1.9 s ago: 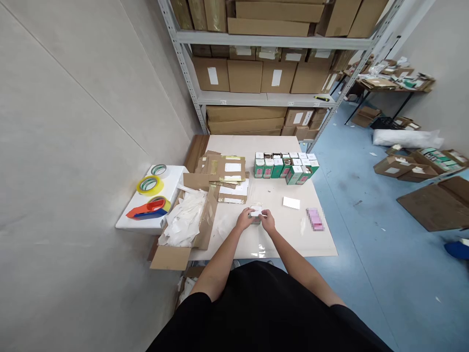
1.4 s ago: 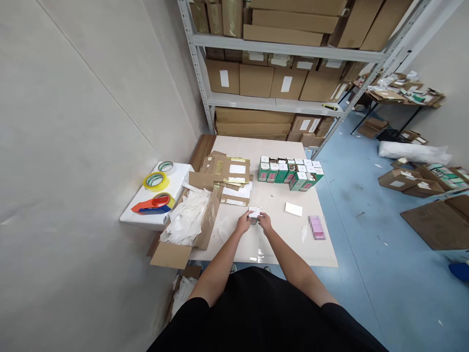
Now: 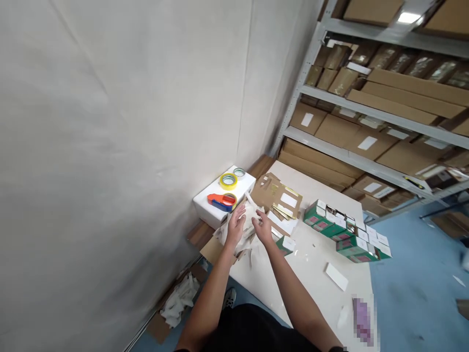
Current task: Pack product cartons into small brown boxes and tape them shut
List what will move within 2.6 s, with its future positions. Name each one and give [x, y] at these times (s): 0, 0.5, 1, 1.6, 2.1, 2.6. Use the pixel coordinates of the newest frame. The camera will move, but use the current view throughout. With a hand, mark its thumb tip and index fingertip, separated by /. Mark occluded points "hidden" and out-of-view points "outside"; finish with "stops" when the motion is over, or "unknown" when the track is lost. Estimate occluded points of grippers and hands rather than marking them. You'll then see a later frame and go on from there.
orange and blue tape dispenser: [222, 201] [221, 202] [261, 206] [325, 272] [339, 324] [367, 347]
left hand: [245, 215]/[244, 205] [198, 223]/[196, 214] [233, 216]/[234, 212] [295, 233]/[295, 229] [315, 261]/[311, 253] [335, 263]/[328, 253]
right hand: [253, 218]/[255, 210] [221, 206]/[221, 202] [262, 215]/[260, 212] [321, 283]/[320, 278] [334, 332]/[333, 320] [351, 305]/[354, 296]

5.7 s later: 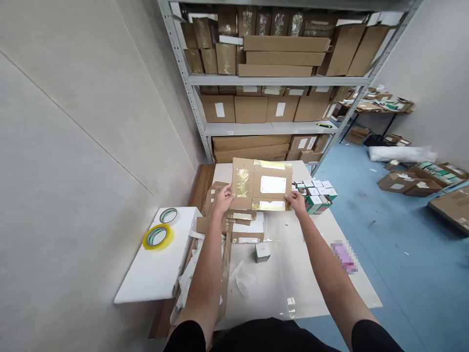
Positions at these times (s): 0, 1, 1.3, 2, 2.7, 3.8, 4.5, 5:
small brown cardboard box: [262, 185] [301, 255] [301, 274] [308, 277] [308, 275] [306, 280] [301, 278] [308, 275]
left hand: [236, 194]/[232, 186] [276, 268]/[267, 261] [279, 281]/[263, 265] [288, 277]/[276, 259] [291, 278]/[279, 256] [291, 276]/[284, 269] [288, 275]/[274, 263] [294, 267]/[281, 255]
right hand: [285, 194]/[289, 193] [326, 257]/[325, 246] [324, 276]/[319, 258] [327, 276]/[321, 264] [327, 277]/[321, 275] [319, 271]/[320, 277] [316, 269]/[315, 270] unknown

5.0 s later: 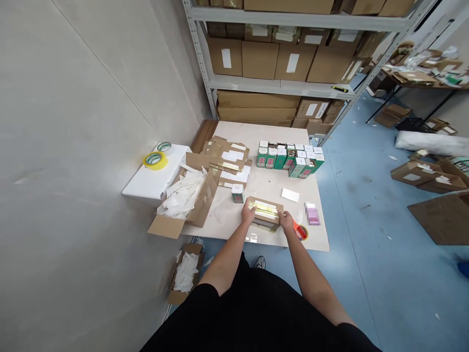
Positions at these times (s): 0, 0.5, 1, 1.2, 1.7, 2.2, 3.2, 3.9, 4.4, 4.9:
orange and blue tape dispenser: [300, 231] [300, 231] [300, 231] [300, 231] [293, 224] [295, 226] [271, 219] stops
small brown cardboard box: [265, 213] [264, 220] [259, 219] [260, 217] [261, 215] [262, 218] [260, 222] stops
left hand: [256, 207]/[249, 197] [253, 215]/[246, 205] [251, 212]/[244, 205] [252, 208]/[244, 203] [253, 208]/[244, 202] [253, 209]/[245, 203] [255, 211]/[248, 205] [273, 200]/[270, 206] [271, 204]/[269, 198] [268, 196]/[266, 195]

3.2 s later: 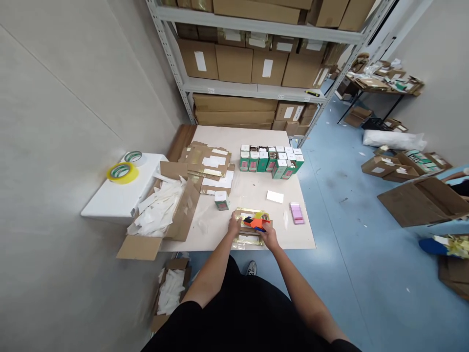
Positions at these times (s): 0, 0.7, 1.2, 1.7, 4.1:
orange and blue tape dispenser: [258, 224] [259, 224] [260, 224] [259, 223] [249, 218]
left hand: [241, 217]/[233, 211] [258, 205]/[255, 211] [256, 209]/[254, 204] [252, 201]/[250, 201] [233, 220]/[231, 216]
right hand: [257, 229]/[257, 227] [259, 230]/[259, 229] [259, 229]/[260, 229] [259, 229]/[260, 227] [248, 216]/[254, 217]

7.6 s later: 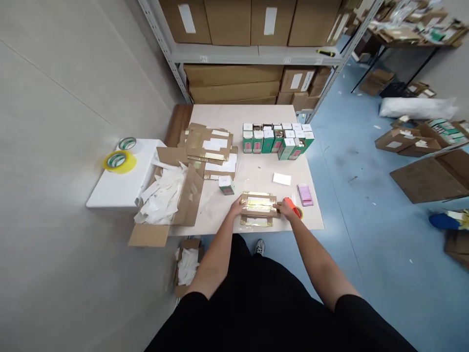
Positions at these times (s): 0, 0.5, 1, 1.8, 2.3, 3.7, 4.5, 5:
small brown cardboard box: [259, 206] [259, 195] [260, 203] [264, 204] [258, 207] [191, 250] [185, 263] [221, 238]
piece of white packing paper: hidden hidden hidden hidden hidden hidden [180, 210] [211, 190]
left hand: [247, 204]/[243, 197] [244, 197]/[237, 193] [252, 209]/[242, 198] [251, 203]/[257, 197] [249, 223]/[246, 210] [200, 259]/[202, 256] [198, 265]/[201, 262] [218, 247]/[221, 243]
right hand: [271, 204]/[274, 212] [274, 200]/[276, 197] unknown

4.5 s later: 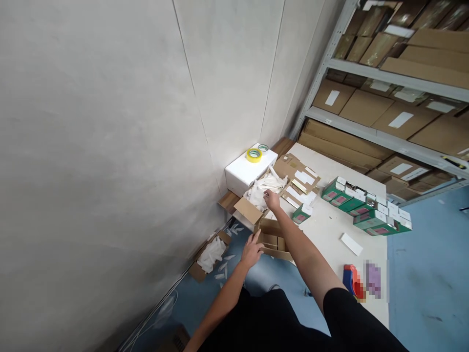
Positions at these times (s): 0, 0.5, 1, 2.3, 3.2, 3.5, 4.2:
green and white product carton: [301, 214] [301, 214] [301, 214] [295, 211] [316, 216] [332, 234] [328, 240]
small brown cardboard box: [273, 241] [305, 244] [350, 249] [340, 241] [340, 241] [340, 241] [346, 245]
piece of white packing paper: [265, 202] [304, 204] [338, 242] [329, 243] hidden hidden hidden
left hand: [261, 252]/[264, 251] [281, 251]/[285, 250] [316, 250]/[319, 249] [294, 205]/[292, 198] [308, 205]/[307, 198] [322, 226]/[320, 217] [319, 251]/[317, 239]
right hand: [265, 197]/[263, 193] [306, 214]/[302, 211] [344, 254]/[342, 248] unknown

